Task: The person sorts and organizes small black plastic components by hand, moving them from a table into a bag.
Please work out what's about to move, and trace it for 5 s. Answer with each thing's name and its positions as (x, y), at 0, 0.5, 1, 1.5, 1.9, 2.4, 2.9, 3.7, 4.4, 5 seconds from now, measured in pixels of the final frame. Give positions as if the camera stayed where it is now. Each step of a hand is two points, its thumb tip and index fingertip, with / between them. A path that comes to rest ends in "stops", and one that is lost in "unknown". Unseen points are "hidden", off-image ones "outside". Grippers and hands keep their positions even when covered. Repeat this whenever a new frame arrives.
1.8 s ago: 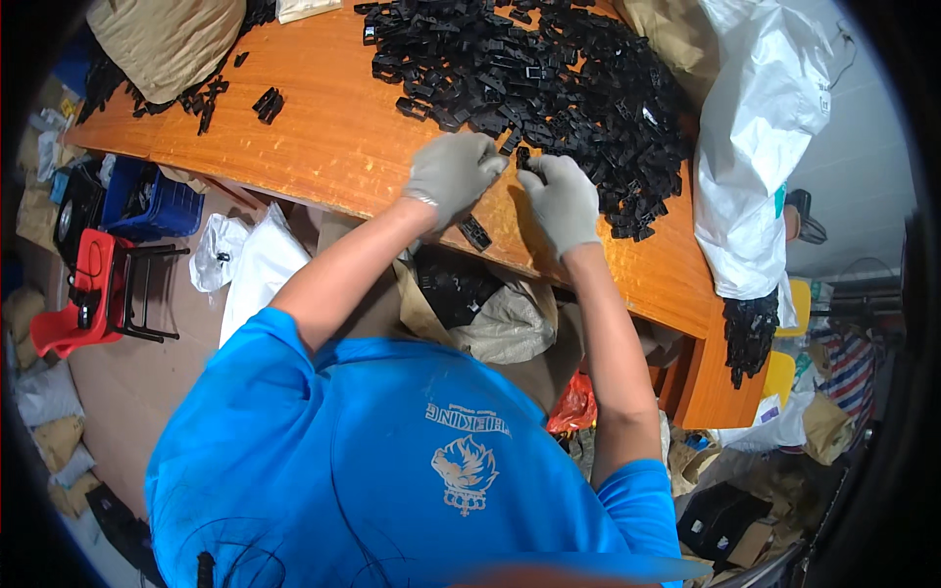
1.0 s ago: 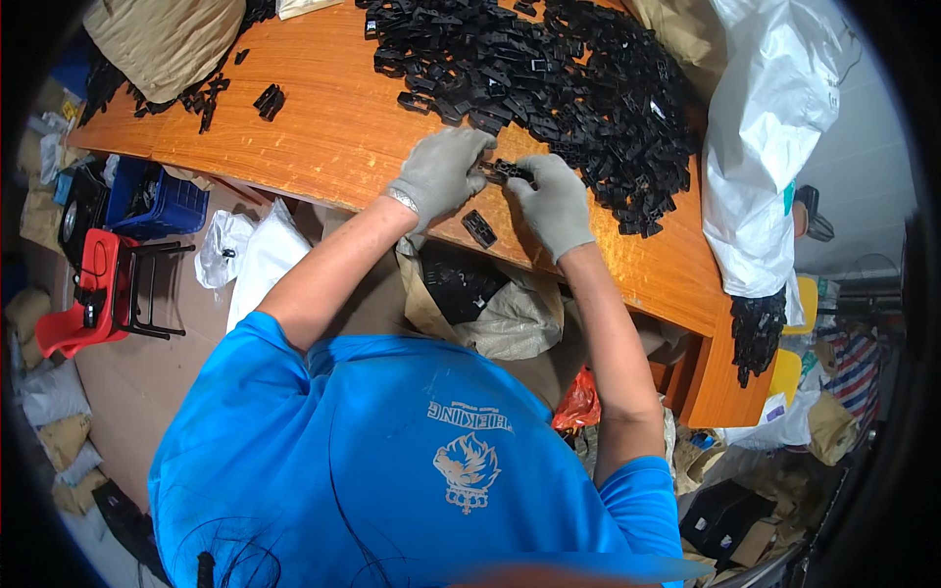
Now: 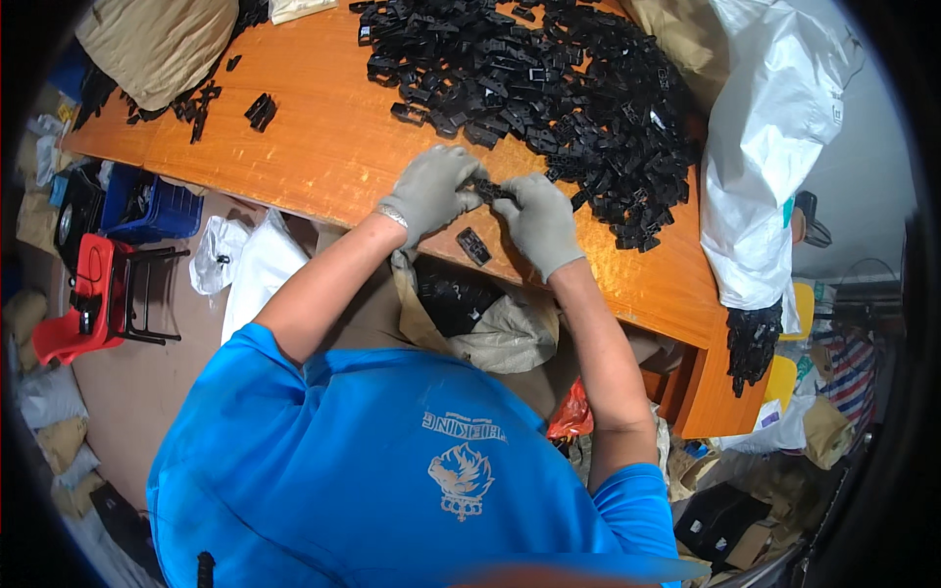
black plastic buckle frame: (482, 188) (483, 196) (483, 240) (483, 240) (483, 240) (483, 240) (483, 240) (483, 240) hidden hidden
black plastic buckle frame: hidden hidden (488, 142) (500, 172) (506, 183) (496, 198) (498, 191) (494, 204) (483, 252) (483, 252)
black plastic buckle insert: hidden hidden (573, 200) (548, 214) (547, 218) (542, 221) (515, 193) (505, 201) hidden hidden
black plastic buckle frame: hidden hidden hidden hidden hidden hidden hidden hidden (448, 130) (485, 175)
black plastic buckle insert: hidden hidden hidden hidden hidden hidden hidden hidden (544, 182) (516, 187)
left hand: (473, 201)/(479, 178) (473, 188)/(468, 187) (480, 159)/(480, 147) (488, 174)/(483, 162) (490, 178)/(506, 164) (476, 184)/(486, 178) (485, 203)/(488, 181) (491, 197)/(485, 192) (444, 135)/(444, 121) (475, 197)/(474, 169)
right hand: (496, 203)/(503, 196) (486, 207)/(495, 202) (567, 205)/(572, 199) (551, 226)/(557, 209) (548, 229)/(554, 213) (547, 232)/(548, 216) (518, 206)/(523, 191) (500, 219)/(505, 206) (548, 188)/(546, 179) (515, 197)/(523, 183)

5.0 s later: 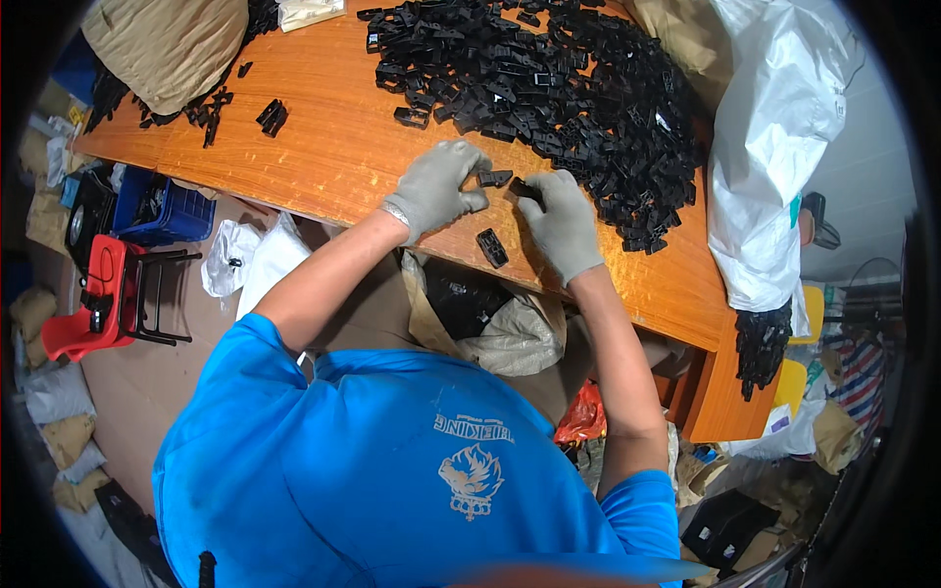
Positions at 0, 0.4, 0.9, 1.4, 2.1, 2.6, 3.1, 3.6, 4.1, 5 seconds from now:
black plastic buckle frame: (494, 178) (493, 183) (494, 194) (492, 188) (498, 245) stops
black plastic buckle frame: hidden hidden hidden hidden hidden (516, 160) (508, 178) (504, 180) (506, 214) (509, 235)
black plastic buckle insert: hidden hidden hidden hidden (571, 180) (540, 200) (537, 187) (516, 182) (514, 216) hidden
left hand: (485, 200)/(484, 172) (486, 196)/(485, 180) (485, 200)/(495, 174) (494, 201)/(494, 188) (504, 150)/(507, 138) (506, 153)/(499, 149) (498, 188)/(498, 168) (502, 183)/(496, 175) (503, 202)/(498, 194) (535, 185)/(537, 179)
right hand: (524, 200)/(532, 186) (520, 198)/(527, 182) (515, 210)/(521, 196) (504, 208)/(510, 195) (561, 200)/(565, 189) (541, 210)/(557, 201) (537, 200)/(543, 185) (512, 191)/(514, 181) (517, 224)/(523, 224) (562, 212)/(574, 201)

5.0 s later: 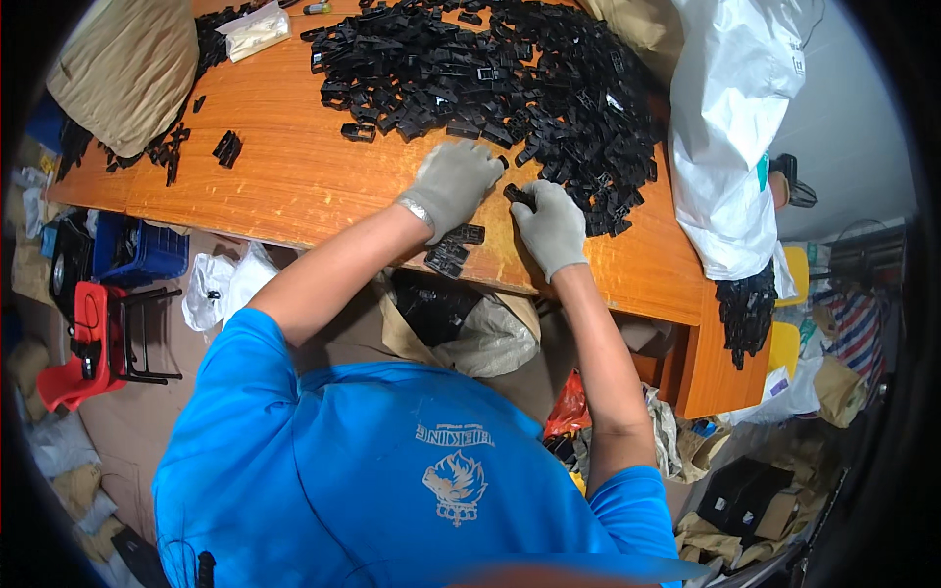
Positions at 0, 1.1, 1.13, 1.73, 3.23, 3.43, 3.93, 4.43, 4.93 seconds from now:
black plastic buckle insert: (518, 196) (520, 206) (521, 207) (515, 211) (469, 193) (463, 199) (463, 219) hidden hidden
black plastic buckle frame: hidden hidden hidden (483, 192) (453, 190) (447, 195) (455, 220) hidden hidden
black plastic buckle insert: (501, 162) (515, 177) (515, 177) (515, 177) (515, 177) (515, 177) (515, 177) (511, 176) (517, 206)
left hand: (486, 182)/(488, 176) (492, 141)/(500, 123) (490, 142)/(496, 126) (470, 174)/(467, 173) (445, 201)/(447, 184) (448, 200)/(448, 184) (449, 210)/(444, 207) (398, 139)/(387, 94) (451, 176)/(446, 126)
right hand: (518, 205)/(529, 192) (521, 220)/(530, 205) (521, 219)/(530, 205) (516, 222)/(524, 209) (466, 202)/(469, 187) (464, 208)/(466, 194) (461, 230)/(464, 217) (512, 187)/(517, 168) (512, 211)/(520, 202)

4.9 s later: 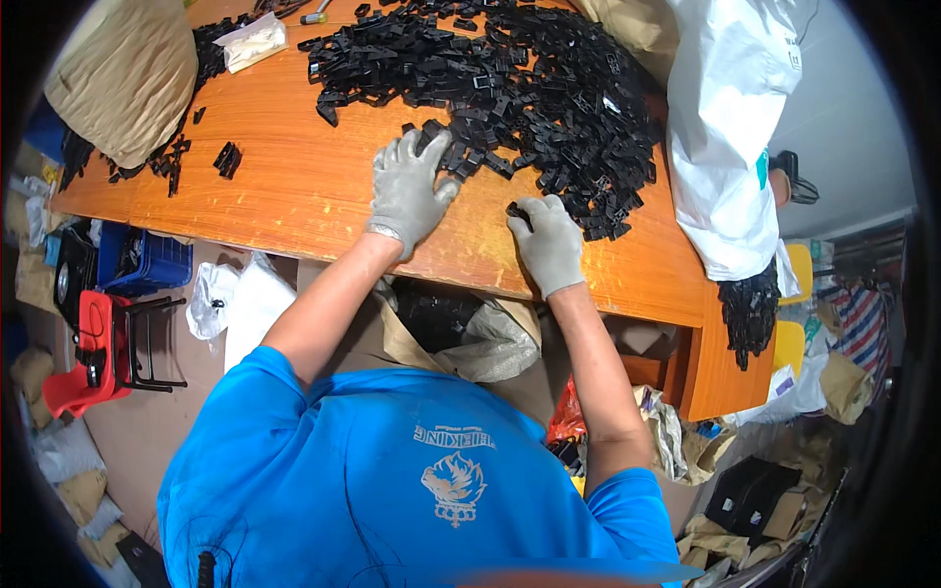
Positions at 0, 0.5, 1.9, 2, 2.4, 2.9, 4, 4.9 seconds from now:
black plastic buckle insert: (518, 213) (529, 237) (500, 249) (501, 250) (498, 249) hidden hidden hidden
black plastic buckle frame: hidden (459, 216) (481, 240) (484, 240) (490, 244) (490, 258) stops
black plastic buckle insert: hidden hidden hidden hidden hidden (566, 222) (510, 220) (497, 218)
left hand: (451, 184)/(446, 134) (454, 226)/(461, 198) (480, 253)/(484, 232) (482, 252)/(483, 234) (483, 239)/(476, 233) (470, 204)/(466, 186) (476, 225)/(481, 203) (484, 218)/(479, 207)
right hand: (513, 218)/(521, 209) (529, 247)/(534, 231) (496, 255)/(502, 240) (497, 257)/(501, 241) (494, 252)/(498, 238) (563, 232)/(570, 219) (514, 233)/(515, 212) (497, 231)/(494, 213)

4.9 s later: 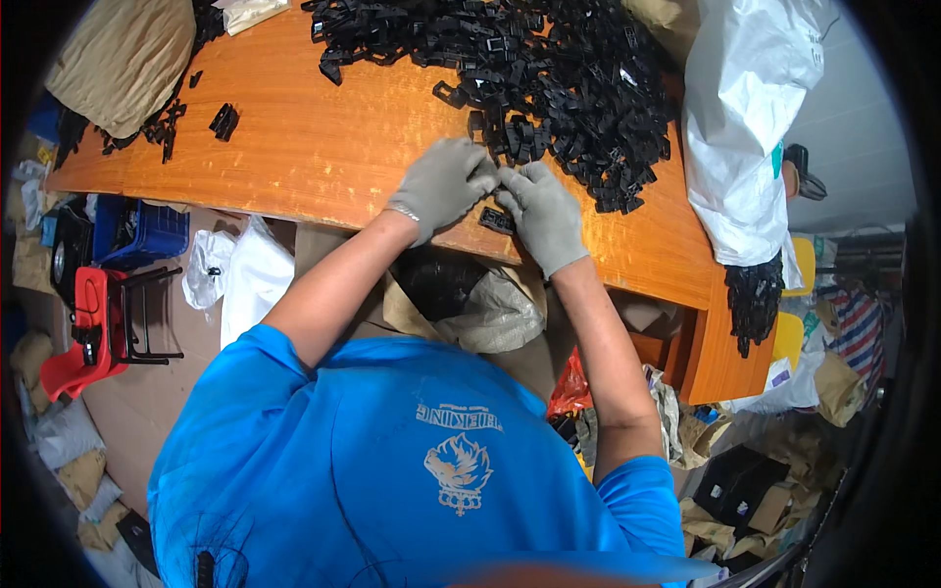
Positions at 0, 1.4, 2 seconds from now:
black plastic buckle frame: (496, 179) (502, 209) (502, 209)
black plastic buckle frame: hidden (506, 145) (513, 180)
left hand: (490, 182)/(485, 170) (503, 165)/(510, 132) (497, 176)/(507, 160)
right hand: (503, 196)/(501, 177) (560, 186)/(569, 172) (564, 202)/(570, 191)

